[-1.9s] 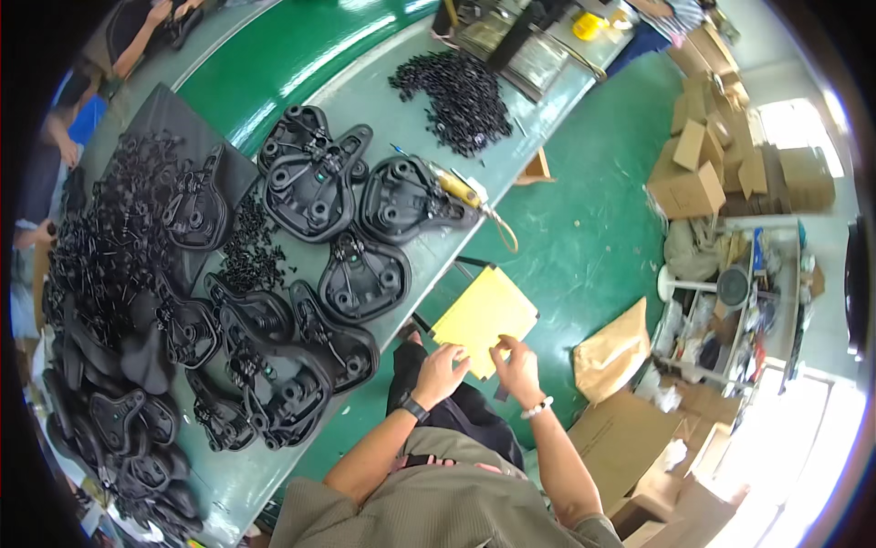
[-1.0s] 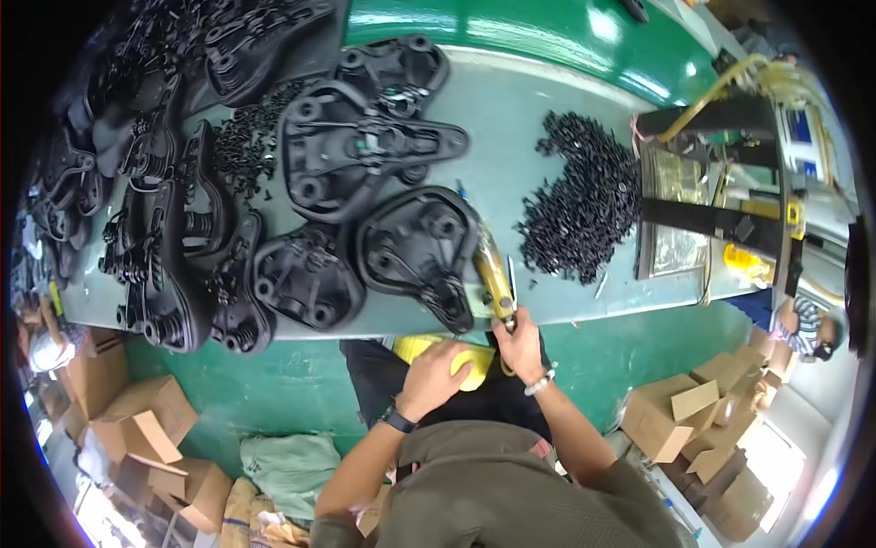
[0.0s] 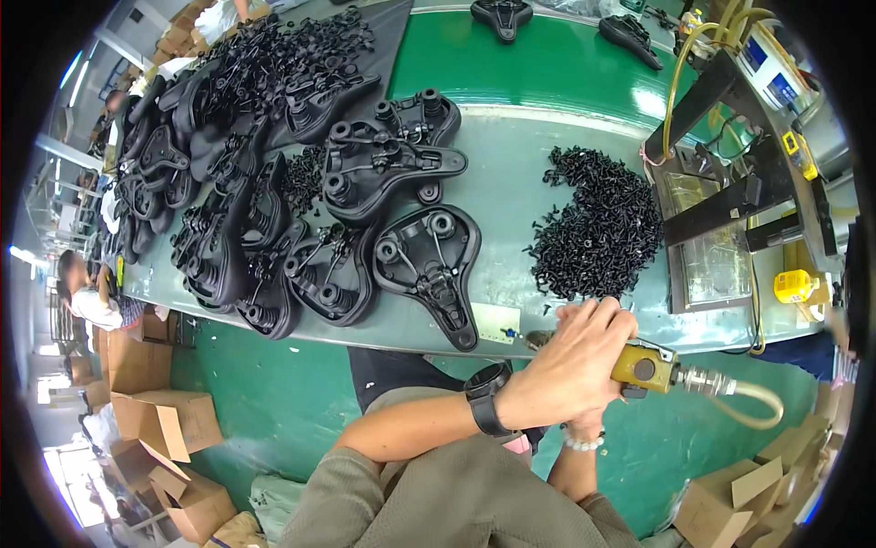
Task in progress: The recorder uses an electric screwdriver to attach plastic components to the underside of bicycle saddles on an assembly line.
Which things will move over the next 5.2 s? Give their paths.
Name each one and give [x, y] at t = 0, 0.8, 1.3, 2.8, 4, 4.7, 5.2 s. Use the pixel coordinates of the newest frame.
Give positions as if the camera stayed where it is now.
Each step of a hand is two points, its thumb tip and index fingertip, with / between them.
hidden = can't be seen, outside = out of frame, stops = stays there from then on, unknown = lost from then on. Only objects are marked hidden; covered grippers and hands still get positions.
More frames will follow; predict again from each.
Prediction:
yellow powered screwdriver: [632, 364] [635, 456] [545, 497] [398, 312] [484, 328] [485, 292] [485, 274]
black bicycle saddle: [431, 263] [431, 263] [431, 263] [470, 277] [449, 280] [461, 313] [463, 318]
left hand: [608, 376]/[628, 334] [427, 357]/[422, 346] [401, 283]/[370, 252] [456, 312]/[441, 279] [441, 334]/[448, 317] [471, 290]/[484, 255] [482, 288]/[491, 263]
right hand: [561, 372]/[590, 332] [613, 449]/[670, 398] [555, 504]/[596, 443] [404, 339]/[412, 291] [581, 452]/[545, 345] [526, 400]/[507, 267] [490, 342]/[478, 249]

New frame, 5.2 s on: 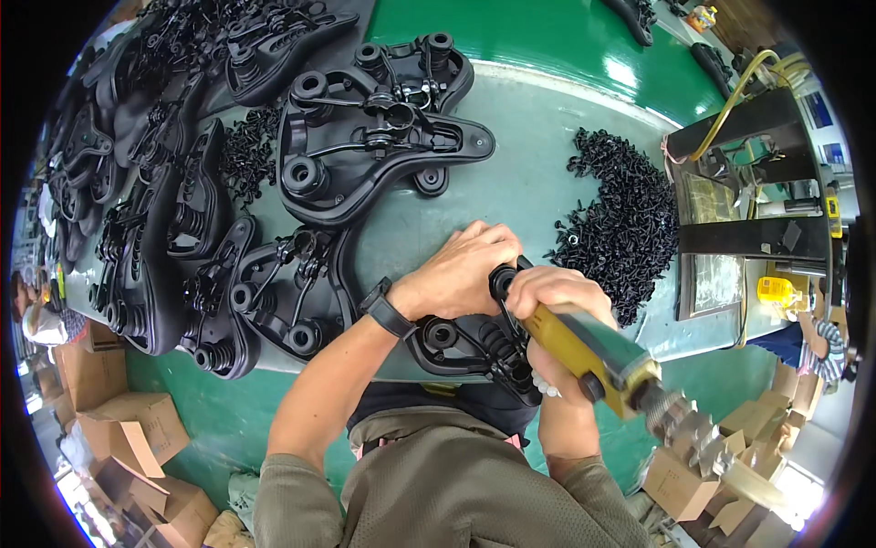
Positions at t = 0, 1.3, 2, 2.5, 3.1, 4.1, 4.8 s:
yellow powered screwdriver: [589, 356] [690, 433] [669, 416] [675, 411] [688, 472] [526, 454] [647, 357]
black bicycle saddle: [370, 151] [370, 151] [370, 151] [346, 142] [486, 321] [512, 319] [505, 336]
left hand: [495, 299]/[509, 268] [518, 270]/[519, 256] [521, 359]/[529, 345] [259, 151]/[248, 143] [476, 281]/[479, 248] [476, 347]/[479, 309] [466, 348]/[465, 306]
right hand: [570, 424]/[543, 288] [696, 482]/[699, 398] [685, 462]/[676, 378] [704, 444]/[696, 377] [709, 514]/[721, 453] [509, 505]/[525, 397] [664, 389]/[644, 316]

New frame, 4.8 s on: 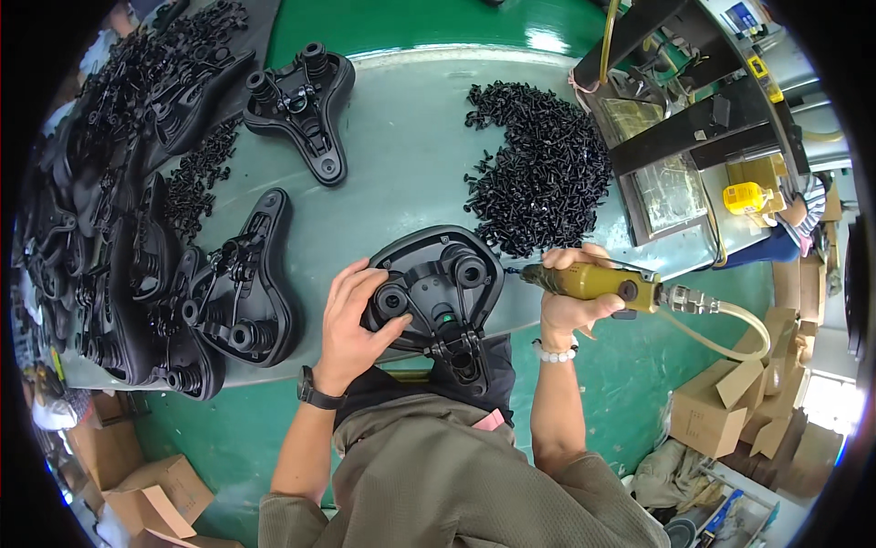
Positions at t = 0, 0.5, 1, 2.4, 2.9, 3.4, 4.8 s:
yellow powered screwdriver: [597, 284] [594, 282] [665, 385] [605, 401] [556, 360] [508, 313] [547, 316]
black bicycle saddle: [438, 299] [443, 298] [427, 290] [442, 310] [438, 320] [427, 333] hidden
black bicycle saddle: [301, 107] [301, 107] [301, 107] [301, 107] [301, 107] [301, 107] [382, 234]
left hand: [403, 320]/[386, 276] [422, 323]/[397, 269] [484, 327]/[504, 289] [425, 312]/[402, 304] [439, 300]/[432, 261] [442, 290]/[432, 256] [414, 315]/[353, 284]
right hand: [626, 312]/[583, 243] [617, 312]/[577, 240] [723, 457]/[716, 335] [629, 501]/[635, 359] [573, 451]/[541, 300] [473, 365]/[448, 260] [528, 344]/[520, 273]

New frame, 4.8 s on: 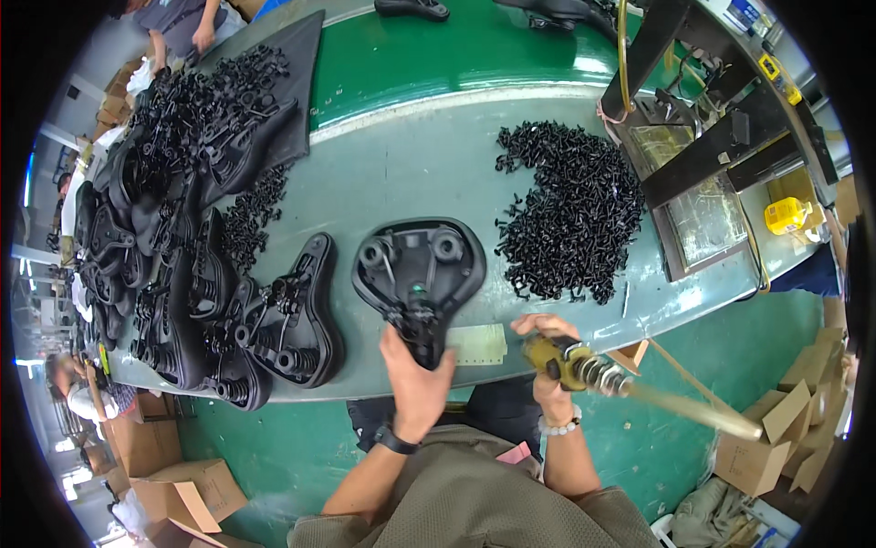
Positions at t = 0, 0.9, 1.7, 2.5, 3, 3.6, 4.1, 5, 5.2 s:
yellow powered screwdriver: [561, 359] [666, 371] [577, 435] [505, 409] [410, 308] [460, 378] [534, 405] [545, 425] [566, 418]
black bicycle saddle: [418, 278] [426, 287] [426, 287] [443, 302] [440, 321] [439, 336] [440, 321] stops
left hand: [446, 352]/[391, 322] [524, 243]/[519, 240] [432, 377]/[447, 360] [412, 290]/[383, 246] [428, 287]/[409, 252] [411, 346]/[393, 308] [272, 241]/[272, 236] [403, 339]/[420, 333] [415, 320]/[418, 288]
right hand: [538, 386]/[540, 317] [706, 422]/[657, 323] [641, 512]/[593, 399] [566, 519]/[519, 344] [395, 346]/[387, 255] [529, 469]/[412, 315] [620, 478]/[509, 346] [610, 519]/[552, 379] [632, 511]/[579, 370]

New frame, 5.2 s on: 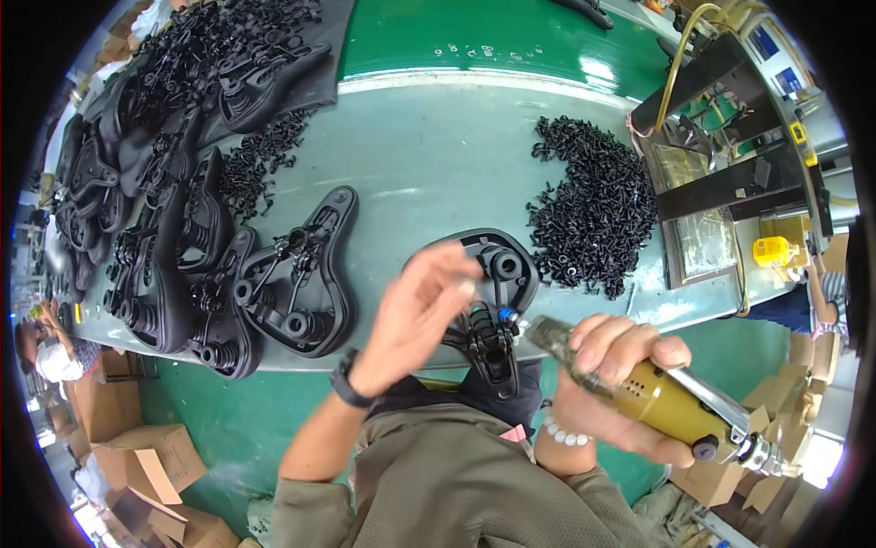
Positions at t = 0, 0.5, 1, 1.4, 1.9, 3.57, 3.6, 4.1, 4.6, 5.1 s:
yellow powered screwdriver: [643, 390] [588, 301] [672, 315] [646, 329] [659, 376] [469, 372] [448, 355] [357, 293] [398, 337] [526, 329]
black bicycle saddle: [486, 295] [473, 312] [496, 191] [489, 45] stops
black bicycle saddle: [297, 281] [297, 281] [297, 281] [312, 292] [426, 262] [407, 267] [407, 264] [402, 241] [407, 268] [407, 268]
left hand: [469, 289]/[468, 256] [489, 284]/[517, 254] [479, 158]/[464, 131] [357, 241]/[329, 224] [418, 309]/[412, 282] [385, 276]/[359, 233] [388, 274]/[365, 232] [392, 272]/[370, 235] [325, 187]/[292, 172] [303, 201]/[292, 195]
right hand: [685, 473]/[672, 344] [601, 366]/[551, 247] [724, 391]/[689, 249] [681, 384]/[629, 276] [710, 439]/[676, 324] [527, 480]/[447, 303] [506, 467]/[424, 285] [374, 387]/[338, 243] [409, 407]/[374, 280] [606, 428]/[499, 273]

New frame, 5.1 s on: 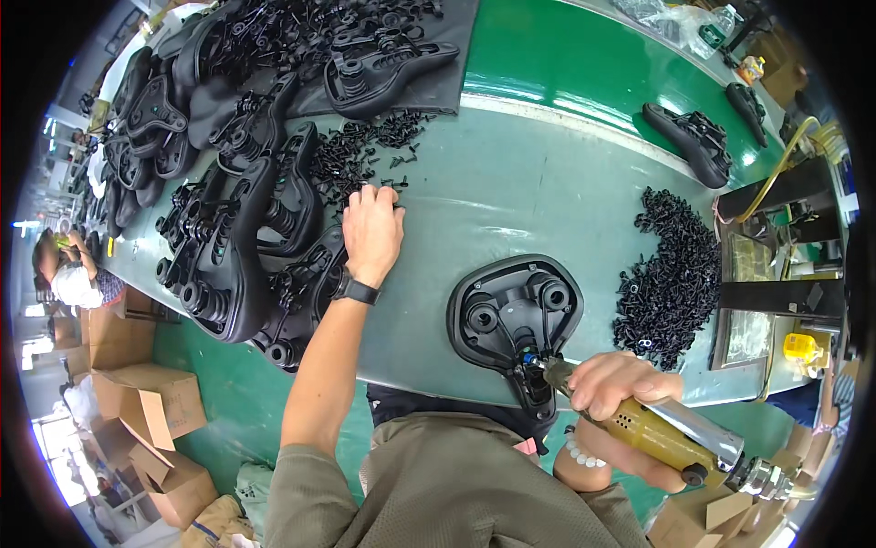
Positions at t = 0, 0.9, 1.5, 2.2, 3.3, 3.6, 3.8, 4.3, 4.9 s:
yellow powered screwdriver: [646, 427] [622, 443] [619, 425] [619, 355] [689, 409] [679, 434] [672, 434] [624, 427] [614, 418]
black bicycle saddle: [517, 322] [517, 322] [517, 322] [513, 330] [627, 63] stops
black bicycle saddle: [381, 75] [381, 75] [381, 75] [381, 75] [485, 159] [518, 303] stops
left hand: [400, 209]/[390, 200] [489, 366]/[486, 343] [501, 388]/[498, 343] [541, 306]/[561, 284] [452, 213]/[458, 187] [480, 352]/[492, 337] [401, 190]/[395, 177] [486, 354]/[493, 335] [481, 326]/[459, 279]
right hand: [671, 501]/[645, 385] [650, 530]/[635, 411] [648, 509]/[606, 380] [606, 429]/[593, 298] [715, 474]/[702, 371] [709, 501]/[698, 401] [707, 500]/[690, 398] [660, 510]/[641, 391] [642, 499]/[630, 369]

